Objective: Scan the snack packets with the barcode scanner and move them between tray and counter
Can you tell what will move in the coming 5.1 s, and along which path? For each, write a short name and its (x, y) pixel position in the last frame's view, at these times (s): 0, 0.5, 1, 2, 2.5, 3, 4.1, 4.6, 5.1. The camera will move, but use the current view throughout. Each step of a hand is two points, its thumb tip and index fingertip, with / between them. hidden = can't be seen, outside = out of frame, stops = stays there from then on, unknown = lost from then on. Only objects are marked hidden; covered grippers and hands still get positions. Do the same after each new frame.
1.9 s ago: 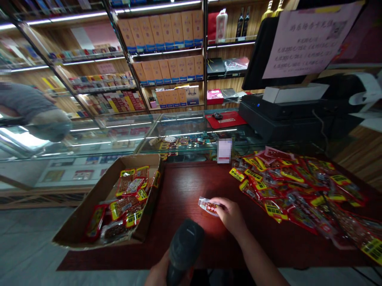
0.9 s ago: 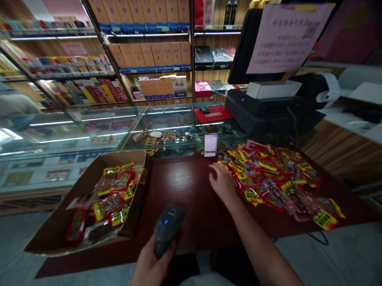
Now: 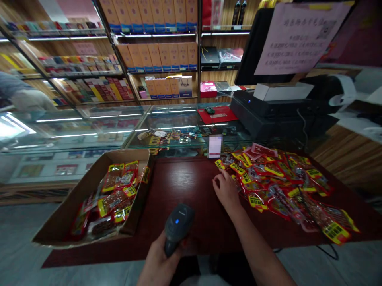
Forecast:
dark gray barcode scanner: (178, 225) (179, 224) (180, 223) (182, 226) (182, 232) (173, 227) hidden hidden (177, 260)
yellow-ended red snack packet: (223, 168) (214, 175) (214, 187) (212, 196) (212, 194) (98, 202) stops
long yellow-ended snack stick packet: hidden hidden hidden hidden (237, 187) (237, 187) (219, 187) (213, 206) (218, 204)
left hand: (187, 240)/(183, 239) (187, 239)/(184, 239) (189, 240)/(185, 241) (184, 245)/(187, 238) (186, 254)/(189, 245) (180, 243)/(177, 239) unknown
right hand: (217, 179)/(215, 178) (217, 182)/(216, 178) (230, 186)/(228, 187) (222, 201)/(219, 189) (221, 198)/(218, 189) (161, 173)/(161, 157) (230, 185)/(231, 179) (219, 216)/(220, 213) (223, 209)/(225, 201)

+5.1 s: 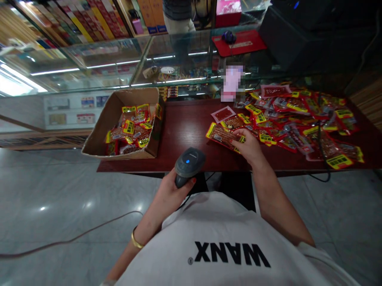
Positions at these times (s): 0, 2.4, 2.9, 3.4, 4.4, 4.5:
dark gray barcode scanner: (189, 164) (181, 167) (182, 151) (190, 150) stops
long yellow-ended snack stick packet: (226, 137) (162, 117) (131, 106) stops
red snack packet with pink back: (224, 114) (224, 114) (217, 109) (218, 114) (207, 134) (206, 124)
left hand: (195, 180)/(192, 177) (186, 179)/(184, 172) (188, 161)/(186, 158) (197, 160)/(194, 157) stops
right hand: (230, 141)/(233, 135) (173, 123)/(174, 107) (218, 113)/(220, 104) (218, 114)/(220, 110) (213, 139)/(210, 133) (212, 132)/(209, 129)

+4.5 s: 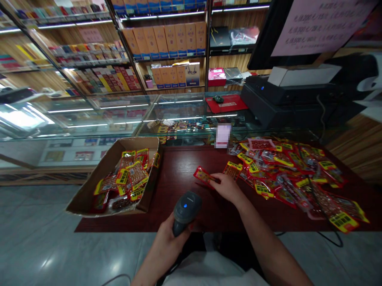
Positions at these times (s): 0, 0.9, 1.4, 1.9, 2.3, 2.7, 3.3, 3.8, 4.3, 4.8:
dark gray barcode scanner: (187, 210) (189, 212) (176, 208) (185, 204) (188, 205) (187, 205) (185, 206) (181, 207) (190, 203) (189, 204)
red snack packet with pink back: (204, 177) (212, 170) (149, 155) (122, 178) stops
yellow-ended red snack packet: (232, 170) (232, 170) (232, 170) (229, 175) (227, 172) (213, 177) (207, 176) (111, 195) stops
red snack packet with pink back: (261, 145) (261, 145) (261, 145) (261, 145) (261, 145) (261, 145) (261, 145) (261, 145) (261, 145) (241, 154)
left hand: (193, 225)/(192, 219) (190, 230)/(193, 225) (183, 222)/(181, 217) (190, 219)/(188, 213) (193, 221)/(192, 219) (193, 222)/(192, 220) (192, 222)/(190, 218) (189, 220)/(185, 217) (196, 220)/(193, 218) (194, 220)/(192, 216)
right hand: (210, 182)/(207, 179) (214, 176)/(215, 172) (160, 158)/(160, 153) (222, 183)/(223, 173) (235, 175)/(235, 173) (224, 178)/(225, 178) (217, 176)/(218, 176) (174, 164)/(173, 156) (247, 159)/(253, 146) (241, 175)/(238, 166)

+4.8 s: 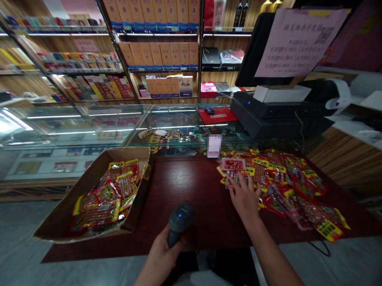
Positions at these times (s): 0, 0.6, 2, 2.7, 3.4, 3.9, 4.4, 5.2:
dark gray barcode scanner: (181, 220) (184, 220) (167, 224) (180, 199) (267, 194) (164, 224) (174, 234) (181, 236)
red snack packet with pink back: (233, 164) (199, 180) (193, 196) (194, 198) (198, 194) (201, 191) (194, 189) (198, 191)
left hand: (186, 238)/(184, 234) (191, 237)/(187, 234) (175, 240)/(173, 238) (186, 215)/(185, 210) (257, 218)/(252, 209) (169, 246)/(169, 244) (174, 258)/(179, 243) (182, 256)/(186, 246)
right hand: (233, 185)/(230, 177) (200, 185)/(198, 176) (198, 195)/(196, 186) (197, 190)/(196, 187) (184, 174)/(183, 169) (208, 190)/(205, 179) (201, 184)/(199, 174) (203, 184)/(202, 175)

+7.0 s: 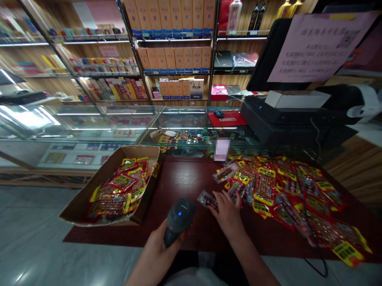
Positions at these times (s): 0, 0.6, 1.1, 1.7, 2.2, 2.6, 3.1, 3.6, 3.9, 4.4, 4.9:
dark gray barcode scanner: (179, 218) (174, 222) (172, 223) (165, 224) (166, 223) (161, 224) (177, 217) (175, 217) stops
small clear snack packet: (208, 200) (199, 185) (199, 183) (190, 189) (188, 189) (127, 172) stops
small clear snack packet: (226, 172) (226, 172) (226, 172) (226, 172) (226, 172) (226, 172) (220, 177) (201, 188) (204, 183) (199, 193) (203, 188)
left hand: (184, 233)/(185, 225) (176, 241)/(180, 238) (174, 241)/(177, 241) (171, 241)/(171, 239) (171, 239)/(170, 239) (170, 238)/(168, 239) (183, 232)/(181, 231) (181, 232)/(180, 229) (181, 233)/(180, 230) (179, 235)/(178, 231) (178, 238)/(177, 234)
right hand: (211, 204)/(210, 194) (205, 183)/(200, 179) (205, 183)/(200, 179) (198, 186)/(191, 183) (193, 185)/(188, 181) (154, 174)/(150, 164) (228, 178)/(219, 170) (203, 190)/(199, 185) (209, 190)/(201, 180) (207, 197)/(204, 187) (206, 191)/(203, 187)

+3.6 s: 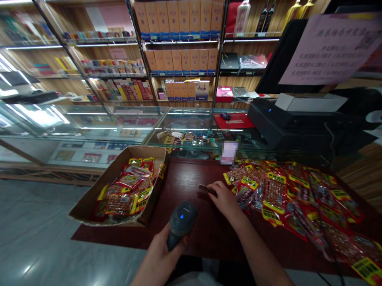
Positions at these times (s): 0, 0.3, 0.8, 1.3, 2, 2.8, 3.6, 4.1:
left hand: (189, 237)/(187, 233) (189, 238)/(187, 234) (186, 239)/(185, 234) (186, 242)/(185, 238) (188, 240)/(189, 234) (185, 243)/(185, 243) (186, 235)/(185, 232) (189, 230)/(187, 230)
right hand: (210, 193)/(206, 188) (216, 194)/(207, 182) (213, 201)/(211, 189) (213, 194)/(210, 190) (213, 196)/(209, 191) (209, 196)/(205, 192) (210, 197)/(206, 193) (207, 198)/(204, 195)

